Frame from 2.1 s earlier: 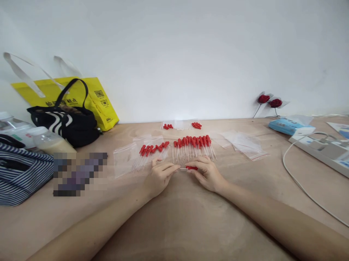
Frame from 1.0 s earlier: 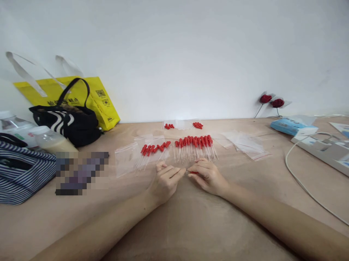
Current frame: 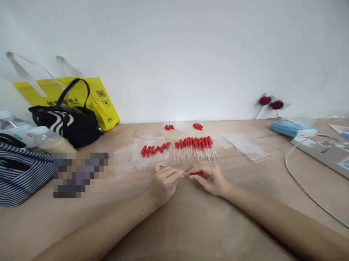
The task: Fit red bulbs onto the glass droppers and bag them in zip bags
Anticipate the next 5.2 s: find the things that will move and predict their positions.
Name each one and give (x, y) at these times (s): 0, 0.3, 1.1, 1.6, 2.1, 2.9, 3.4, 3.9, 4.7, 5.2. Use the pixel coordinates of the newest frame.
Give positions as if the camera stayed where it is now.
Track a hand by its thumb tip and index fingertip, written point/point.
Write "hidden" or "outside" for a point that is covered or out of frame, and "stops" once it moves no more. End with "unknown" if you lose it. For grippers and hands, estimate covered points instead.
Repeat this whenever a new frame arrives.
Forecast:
glass dropper with red bulb: (190, 173) (189, 172) (203, 142) (199, 142) hidden hidden hidden hidden hidden hidden
red rubber bulb: hidden hidden hidden hidden hidden hidden (156, 150) (159, 146) (178, 169) (178, 172)
left hand: (181, 174)/(185, 176) (180, 172)/(183, 174) (155, 148)/(156, 148) (165, 152)/(171, 143) (166, 146)/(170, 145) (162, 160)/(168, 155) (156, 151)/(156, 149) (159, 147)/(159, 147) (180, 171)/(183, 169) (180, 171)/(182, 173)
right hand: (192, 177)/(189, 176) (193, 175)/(188, 174) (203, 141)/(207, 133) (197, 142)/(203, 134) (183, 149)/(184, 151) (177, 154)/(179, 154) (202, 172)/(206, 174) (197, 171)/(202, 172) (200, 172)/(191, 168) (198, 178)/(190, 174)

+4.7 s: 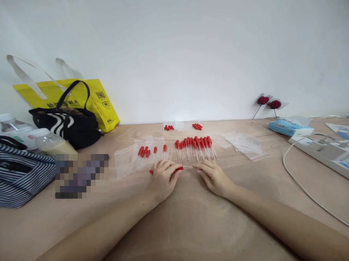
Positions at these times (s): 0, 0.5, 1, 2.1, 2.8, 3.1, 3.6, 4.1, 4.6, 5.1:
red rubber bulb: (179, 169) (178, 171) (181, 177) (179, 174) hidden hidden hidden hidden hidden hidden
red rubber bulb: (166, 169) (166, 169) (166, 169) (166, 169) (166, 169) (166, 169) (166, 169) (167, 169) (182, 173) (181, 172)
clear glass dropper tube: (190, 167) (190, 172) (190, 177) (189, 174) hidden hidden hidden hidden hidden hidden
clear glass dropper tube: (171, 154) (171, 154) (171, 154) (171, 154) (177, 153) (180, 153) (184, 152) (207, 159) (191, 172) (190, 172)
left hand: (180, 170)/(183, 168) (181, 171)/(182, 173) (182, 176)/(185, 179) (182, 176)/(184, 177) (173, 153)/(169, 154) (174, 150)/(170, 153) (182, 151)/(181, 155) (167, 168)/(164, 171) (180, 175)/(180, 177) (179, 172)/(179, 175)
right hand: (200, 172)/(191, 167) (198, 177)/(191, 174) (200, 178)/(192, 178) (195, 176)/(191, 175) (192, 146)/(191, 145) (192, 149)/(191, 149) (186, 146)/(186, 154) (209, 161)/(206, 162) (196, 174)/(191, 173) (196, 175)/(191, 174)

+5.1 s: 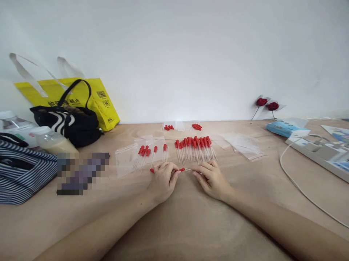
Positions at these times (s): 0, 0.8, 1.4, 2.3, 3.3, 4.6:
red rubber bulb: (181, 170) (180, 178) (177, 173) (174, 164) (173, 145) (173, 145)
clear glass dropper tube: (190, 170) (188, 178) (188, 173) (186, 168) (176, 155) (176, 155)
left hand: (179, 171)/(179, 173) (185, 177)/(185, 180) (182, 175)/(181, 171) (178, 166)/(177, 165) (169, 150)/(166, 151) (172, 169)/(171, 170)
right hand: (196, 174)/(191, 173) (200, 179)/(188, 178) (193, 175)/(191, 174) (192, 174)/(189, 171) (193, 175)/(188, 170) (196, 167)/(190, 165)

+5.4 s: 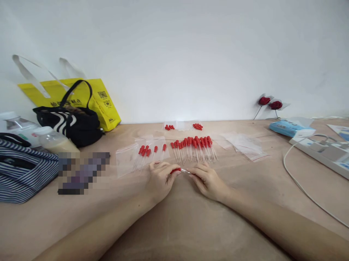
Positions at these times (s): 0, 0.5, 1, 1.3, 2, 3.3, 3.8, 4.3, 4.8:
red rubber bulb: (176, 170) (178, 175) (180, 176) (178, 177) (176, 170) (173, 145) stops
red rubber bulb: (154, 171) (154, 171) (154, 171) (154, 171) (154, 171) (154, 171) (154, 171) (154, 171) (164, 168)
clear glass dropper tube: (187, 171) (186, 175) (187, 176) (187, 177) (187, 172) (175, 155) stops
clear glass dropper tube: hidden hidden hidden hidden hidden hidden (168, 153) (199, 165) (196, 159)
left hand: (179, 171)/(181, 171) (180, 176)/(182, 177) (182, 176)/(184, 178) (180, 179)/(180, 178) (181, 173)/(181, 172) (166, 151)/(161, 151) (172, 150)/(168, 156) (190, 175)/(190, 170) (167, 171)/(165, 172)
right hand: (193, 176)/(184, 172) (198, 177)/(185, 175) (191, 178)/(184, 179) (191, 179)/(188, 180) (190, 174)/(189, 178) (192, 176)/(186, 169) (193, 173)/(189, 174) (201, 158)/(200, 164) (199, 164)/(195, 162)

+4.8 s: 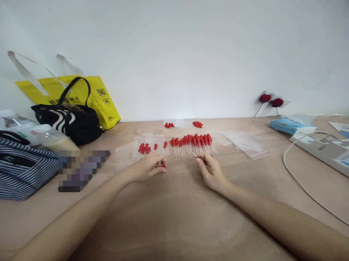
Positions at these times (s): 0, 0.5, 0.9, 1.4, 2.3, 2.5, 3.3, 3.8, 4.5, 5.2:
red rubber bulb: (164, 165) (177, 167) (177, 167) (176, 170) (178, 174) (178, 175) (181, 176) (163, 147) (169, 142) (169, 142)
clear glass dropper tube: (196, 157) (190, 167) (190, 166) (185, 170) (189, 172) (188, 174) (187, 175) (178, 159) (171, 153) (171, 153)
bunch of red-bulb droppers: (144, 152) (144, 152) (144, 152) (144, 152) (144, 152) (144, 152) (144, 152) (144, 152) (145, 153) (155, 150)
left hand: (166, 169)/(164, 170) (179, 172)/(177, 164) (178, 172)/(176, 164) (180, 170)/(184, 170) (182, 176)/(183, 171) (182, 176)/(183, 176) (183, 176)/(183, 178) (171, 149)/(168, 149) (157, 144)/(152, 141) (156, 151)/(153, 149)
right hand: (198, 161)/(195, 159) (194, 170)/(189, 168) (194, 170)/(190, 168) (192, 175)/(186, 174) (194, 174)/(189, 171) (194, 175)/(190, 175) (191, 175)/(188, 177) (189, 173)/(185, 165) (192, 173)/(186, 167) (192, 172)/(187, 169)

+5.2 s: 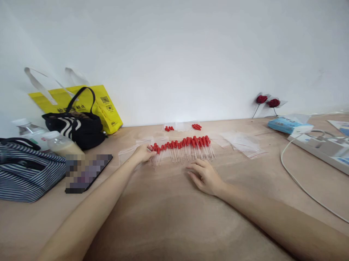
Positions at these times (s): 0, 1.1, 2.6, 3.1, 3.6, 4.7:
clear zip bag: (127, 155) (129, 150) (173, 181) (180, 179) (181, 181) (182, 180)
left hand: (157, 154)/(153, 152) (137, 152)/(137, 154) (184, 193)/(185, 167) (180, 190)/(180, 165) (181, 194)/(183, 168) (180, 194)/(182, 172)
right hand: (191, 173)/(185, 170) (194, 172)/(189, 171) (198, 204)/(183, 183) (200, 206)/(188, 187) (202, 200)/(192, 186) (218, 133)/(219, 139)

